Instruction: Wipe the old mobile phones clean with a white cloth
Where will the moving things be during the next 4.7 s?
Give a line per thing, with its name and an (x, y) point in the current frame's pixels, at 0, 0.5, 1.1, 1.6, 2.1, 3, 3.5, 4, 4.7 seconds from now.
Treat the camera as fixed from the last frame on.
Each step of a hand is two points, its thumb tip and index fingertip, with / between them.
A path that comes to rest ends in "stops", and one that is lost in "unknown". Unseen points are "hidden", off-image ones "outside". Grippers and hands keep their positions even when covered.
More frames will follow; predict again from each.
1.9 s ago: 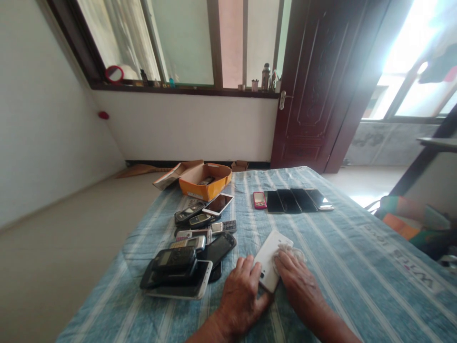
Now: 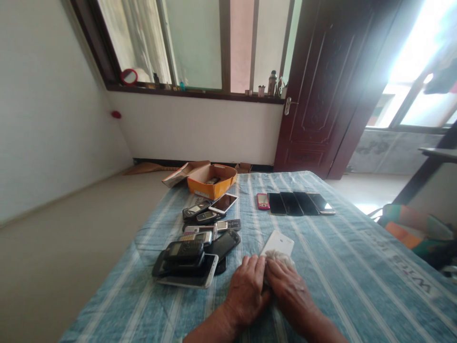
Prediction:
white smartphone: (275, 251) (275, 251) (274, 254) (274, 256) (273, 247) (273, 255) (273, 256) (283, 260) (288, 264)
crumpled white cloth: (277, 262) (280, 263) (287, 258) (291, 250) (279, 254) (286, 239) (292, 238) stops
left hand: (269, 290)/(265, 259) (267, 288)/(264, 261) (277, 288)/(266, 258) (276, 286)/(269, 258) (270, 272)/(267, 261) (273, 283)/(269, 274) (280, 288)/(271, 273) (283, 288)/(289, 283) (277, 274)/(292, 232)
right hand: (275, 276)/(261, 266) (280, 277)/(265, 265) (286, 270)/(271, 262) (290, 262)/(276, 255) (282, 270)/(268, 256) (295, 246)/(281, 237) (291, 246)/(278, 238) (292, 244)/(276, 235) (290, 237)/(280, 237)

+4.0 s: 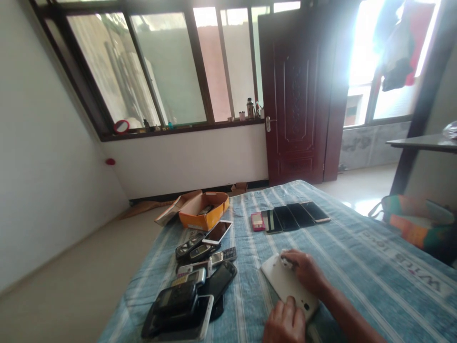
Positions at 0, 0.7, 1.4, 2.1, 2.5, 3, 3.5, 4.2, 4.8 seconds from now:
white smartphone: (288, 287) (293, 291) (284, 285) (288, 285) (278, 291) (278, 291) (291, 287) stops
crumpled white cloth: (288, 261) (289, 258) (292, 257) (258, 267) (262, 267) (266, 267) (270, 267) hidden hidden
left hand: (294, 322)/(299, 314) (283, 306)/(291, 251) (287, 307)/(262, 262) (271, 311)/(253, 262) (267, 315)/(255, 263) (267, 316)/(257, 263) (272, 311)/(257, 263) stops
right hand: (294, 265)/(276, 258) (289, 259)/(280, 260) (291, 262)/(280, 264) (256, 279)/(255, 283) (273, 271)/(273, 279) (271, 273)/(271, 281) (264, 278)/(263, 281) (258, 279)/(257, 280) (260, 279)/(258, 279)

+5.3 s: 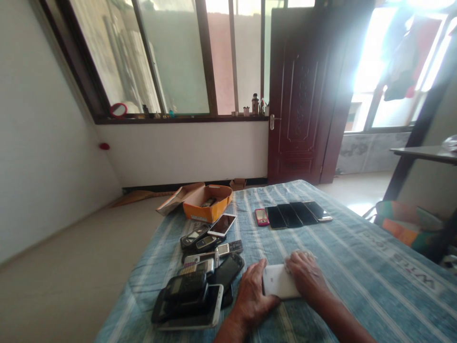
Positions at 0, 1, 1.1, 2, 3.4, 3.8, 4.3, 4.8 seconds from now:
white smartphone: (287, 281) (289, 280) (289, 281) (286, 276) (282, 277) (285, 276) (294, 272) (294, 271)
crumpled white cloth: (297, 259) (314, 269) (314, 269) (307, 261) (290, 251) (283, 251) (270, 255) (268, 260)
left hand: (275, 304)/(265, 262) (275, 303)/(268, 263) (274, 303)/(267, 263) (275, 300)/(268, 264) (276, 299)/(267, 263) (277, 298)/(264, 260) (278, 295)/(261, 254) (266, 284)/(261, 254)
right hand: (291, 266)/(288, 270) (313, 282)/(299, 272) (311, 280)/(298, 271) (302, 270)/(292, 264) (279, 259)/(277, 267) (274, 263)/(271, 267) (264, 269)/(255, 267) (265, 267)/(256, 264)

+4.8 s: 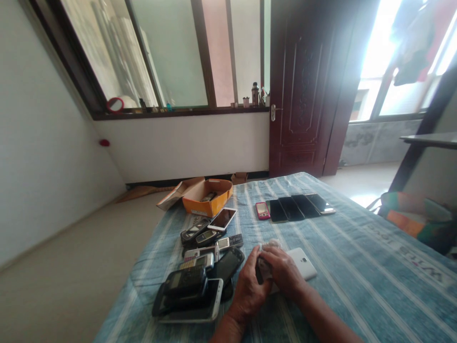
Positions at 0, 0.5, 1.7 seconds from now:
left hand: (267, 278)/(261, 248) (254, 263)/(264, 258) (252, 267)/(258, 263)
right hand: (265, 261)/(256, 258) (268, 262)/(257, 262) (271, 263)/(262, 265)

